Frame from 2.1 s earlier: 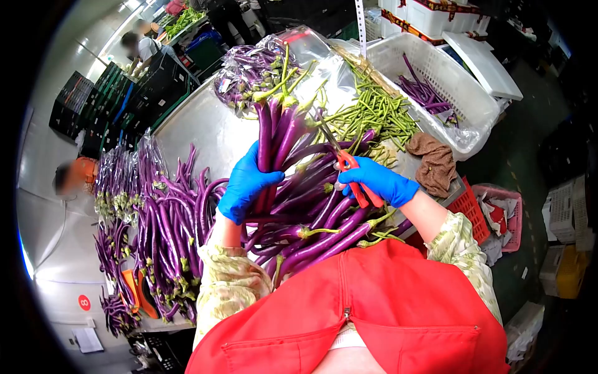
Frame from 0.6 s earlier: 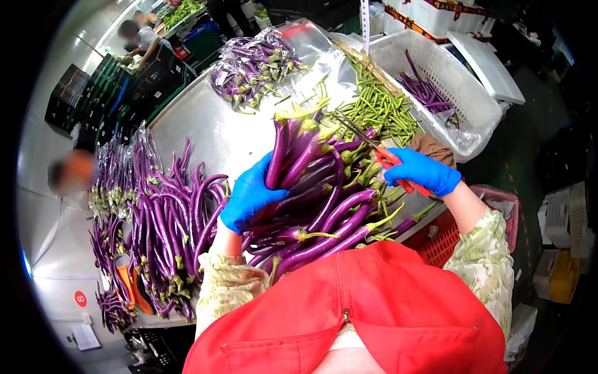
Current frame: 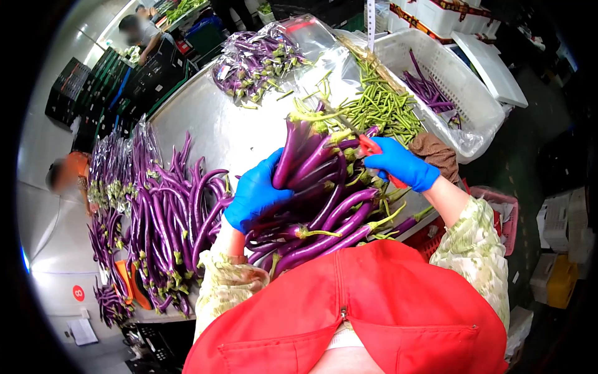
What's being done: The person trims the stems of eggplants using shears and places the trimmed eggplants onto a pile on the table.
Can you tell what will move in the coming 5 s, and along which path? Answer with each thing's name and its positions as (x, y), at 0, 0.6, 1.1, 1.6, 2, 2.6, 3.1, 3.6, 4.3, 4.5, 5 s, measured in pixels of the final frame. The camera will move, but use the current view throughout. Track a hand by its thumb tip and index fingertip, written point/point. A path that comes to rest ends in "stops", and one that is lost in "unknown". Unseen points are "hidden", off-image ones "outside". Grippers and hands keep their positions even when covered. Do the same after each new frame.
red-handled shears: (364, 141) (334, 122) (382, 112) (375, 122) (244, 158) (256, 148) (255, 166) (254, 136) (274, 129) (276, 129) (291, 131)
bunch of purple eggplants: (294, 166) (270, 170) (198, 156) (105, 212) (153, 258) (158, 244) (166, 234) (142, 251) (138, 224) (141, 223) (149, 226)
left hand: (293, 191)/(285, 148) (289, 184)/(285, 150) (240, 155)/(232, 136) (108, 190)/(110, 180) (158, 252)/(165, 232) (175, 259)/(183, 240) (182, 257)/(189, 239) (137, 269)/(142, 245) (152, 220)/(137, 227) (146, 231)/(154, 223) (219, 216)/(212, 204)
right hand: (367, 162)/(361, 157) (349, 134)/(346, 111) (374, 128)/(377, 106) (367, 144)/(367, 121) (248, 171)/(254, 169) (261, 154)/(269, 159) (260, 173)/(266, 178) (257, 145)/(259, 151) (276, 137)/(276, 143) (277, 139)/(276, 141) (294, 147)/(293, 146)

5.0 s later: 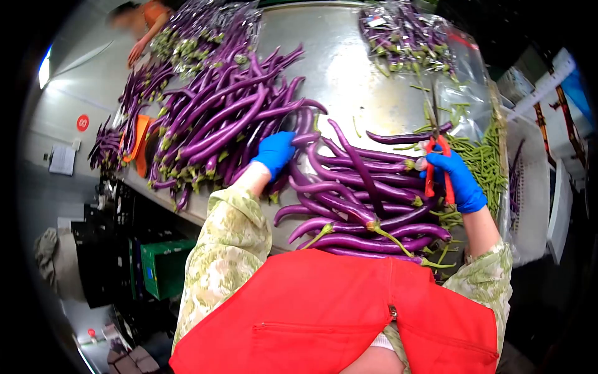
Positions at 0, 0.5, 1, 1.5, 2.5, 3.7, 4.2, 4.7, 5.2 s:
red-handled shears: (437, 140) (448, 188) (465, 196) (501, 216) (492, 267) (472, 276) (479, 260) (490, 226) (492, 214)
curved purple eggplant: (304, 131) (345, 126) (380, 140) (227, 105) (274, 113) stops
bunch of purple eggplants: hidden hidden hidden (360, 234) (360, 234) (379, 229) (398, 196) (403, 190) (411, 204)
left hand: (293, 146)/(293, 130) (363, 124)/(367, 104) (392, 147)/(398, 121) (237, 147)/(249, 142) (348, 242)/(377, 205) (408, 260)/(429, 240) (428, 227)/(442, 163) (424, 214)/(439, 168) (431, 240)/(451, 200)
right hand: (432, 156)/(426, 152) (443, 221)/(426, 188) (454, 213)/(447, 201) (491, 222)/(487, 208) (480, 266)/(482, 255) (464, 275)/(468, 266) (467, 268)/(475, 250) (481, 234)/(503, 222) (486, 221)/(505, 207)

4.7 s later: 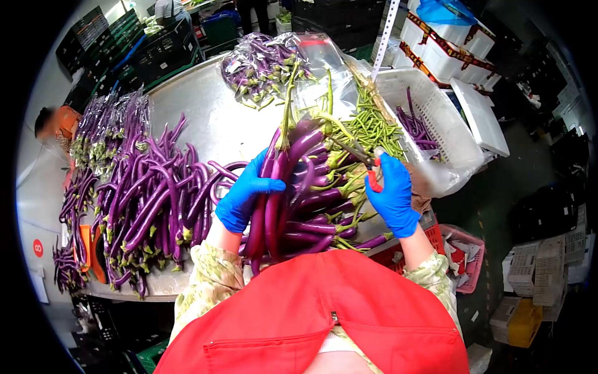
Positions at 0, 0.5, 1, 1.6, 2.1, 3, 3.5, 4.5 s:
red-handled shears: (372, 164) (365, 153) (375, 173) (369, 176) (367, 184) (387, 176) (377, 166) (385, 173)
bunch of purple eggplants: (276, 182) (286, 188) (281, 187) (278, 183) (286, 185) (294, 194) (289, 200) (120, 197)
left hand: (281, 185)/(286, 148) (294, 199)/(308, 164) (293, 195)/(302, 160) (295, 182)/(284, 149) (306, 185)/(297, 150) (312, 200)/(310, 162) (298, 201)/(296, 162) (96, 216)/(97, 216)
right hand: (370, 175)/(380, 151) (365, 162)/(372, 139) (372, 192)/(367, 171) (362, 190)/(361, 177) (367, 198)/(363, 175) (383, 192)/(379, 170) (372, 178)/(370, 162) (376, 185)/(376, 173)

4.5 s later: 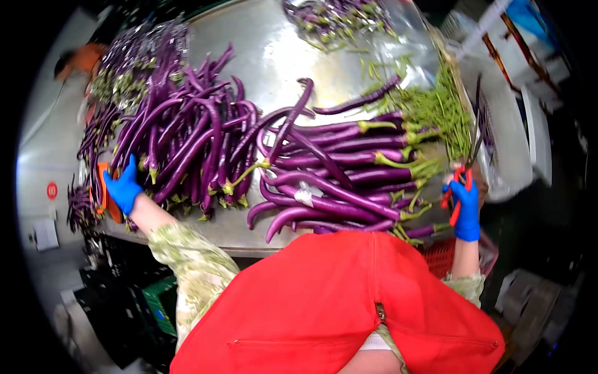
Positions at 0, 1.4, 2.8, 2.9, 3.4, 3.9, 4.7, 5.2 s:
red-handled shears: (464, 172) (464, 204) (463, 232) (471, 230) (447, 207) (436, 188) (435, 186) (426, 178)
bunch of purple eggplants with a label: (327, 201) (327, 201) (332, 192) (333, 181) (315, 145) (327, 160) (317, 167) (324, 176)
thin dark purple eggplant: (360, 101) (363, 100) (387, 141) (387, 141) hidden hidden hidden hidden
left hand: (114, 160)/(115, 159) (368, 114)/(366, 111) (350, 210)/(361, 182) (346, 200)/(358, 172) (338, 166)/(347, 137) (339, 194)/(349, 158) (329, 199)/(339, 161) (340, 211)/(349, 172)
right hand: (453, 182)/(454, 167) (454, 208)/(457, 199) (451, 236)/(456, 225) (457, 234)/(461, 226) (438, 218)/(444, 196) (433, 192)/(444, 182) (432, 195)/(432, 180) (424, 193)/(424, 171)

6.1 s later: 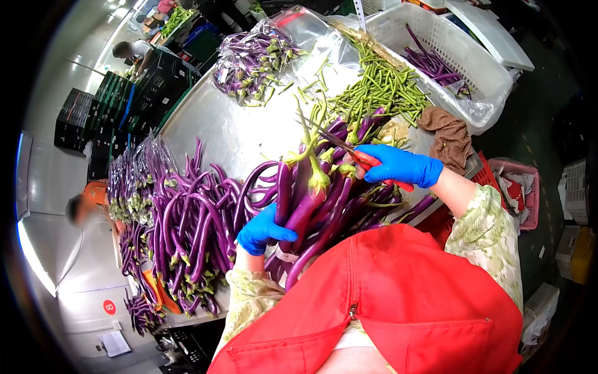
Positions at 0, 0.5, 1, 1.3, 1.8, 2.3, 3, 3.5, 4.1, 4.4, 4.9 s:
red-handled shears: (358, 155) (394, 157) (401, 161) (369, 186) (352, 170) (343, 178) (212, 159) (270, 73) (425, 100) (407, 107) (438, 107)
bunch of purple eggplants with a label: (301, 208) (304, 202) (312, 203) (313, 187) (315, 181) (195, 169) (184, 189) (202, 186) (163, 238) (173, 219) (173, 219)
left hand: (295, 237)/(304, 203) (298, 227)/(302, 193) (304, 230)/(311, 196) (306, 208)/(295, 184) (308, 203)/(296, 178) (186, 186)/(182, 177) (164, 229)/(152, 189) (165, 222)/(164, 202) (141, 261)/(146, 250) (134, 261)/(135, 253) (248, 194)/(244, 181)
right hand: (367, 179)/(353, 167) (398, 169)/(382, 149) (410, 169)/(398, 158) (378, 217)/(367, 206) (354, 193)/(351, 187) (344, 201)/(335, 187) (221, 180)/(203, 158) (268, 89)/(258, 65) (425, 121)/(424, 102) (406, 125)/(405, 99) (431, 122)/(434, 105)

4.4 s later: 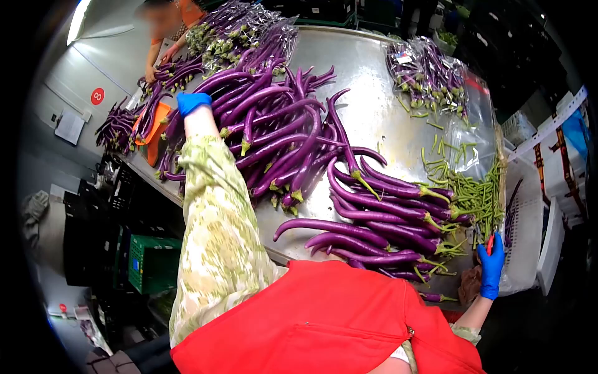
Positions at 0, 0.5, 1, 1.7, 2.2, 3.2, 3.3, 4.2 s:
red-handled shears: (491, 239) (499, 257) (474, 285) (464, 285) (465, 278) (466, 251) (464, 252) (462, 255)
bunch of purple eggplants: (360, 173) (360, 173) (363, 172) (397, 187) (424, 203) (427, 213) (427, 213) (421, 214)
left hand: (179, 88)/(186, 84) (353, 164)/(359, 150) (354, 161)/(368, 155) (398, 194)/(404, 185) (422, 212)/(426, 206) (434, 225)/(440, 216) (434, 225)/(440, 216) (428, 227)/(438, 215)
right hand: (481, 247)/(495, 233) (488, 259)/(497, 252) (463, 286)/(474, 281) (454, 284)/(467, 280) (456, 279)/(470, 274) (461, 261)/(471, 249) (461, 261)/(469, 250) (455, 267)/(456, 257)

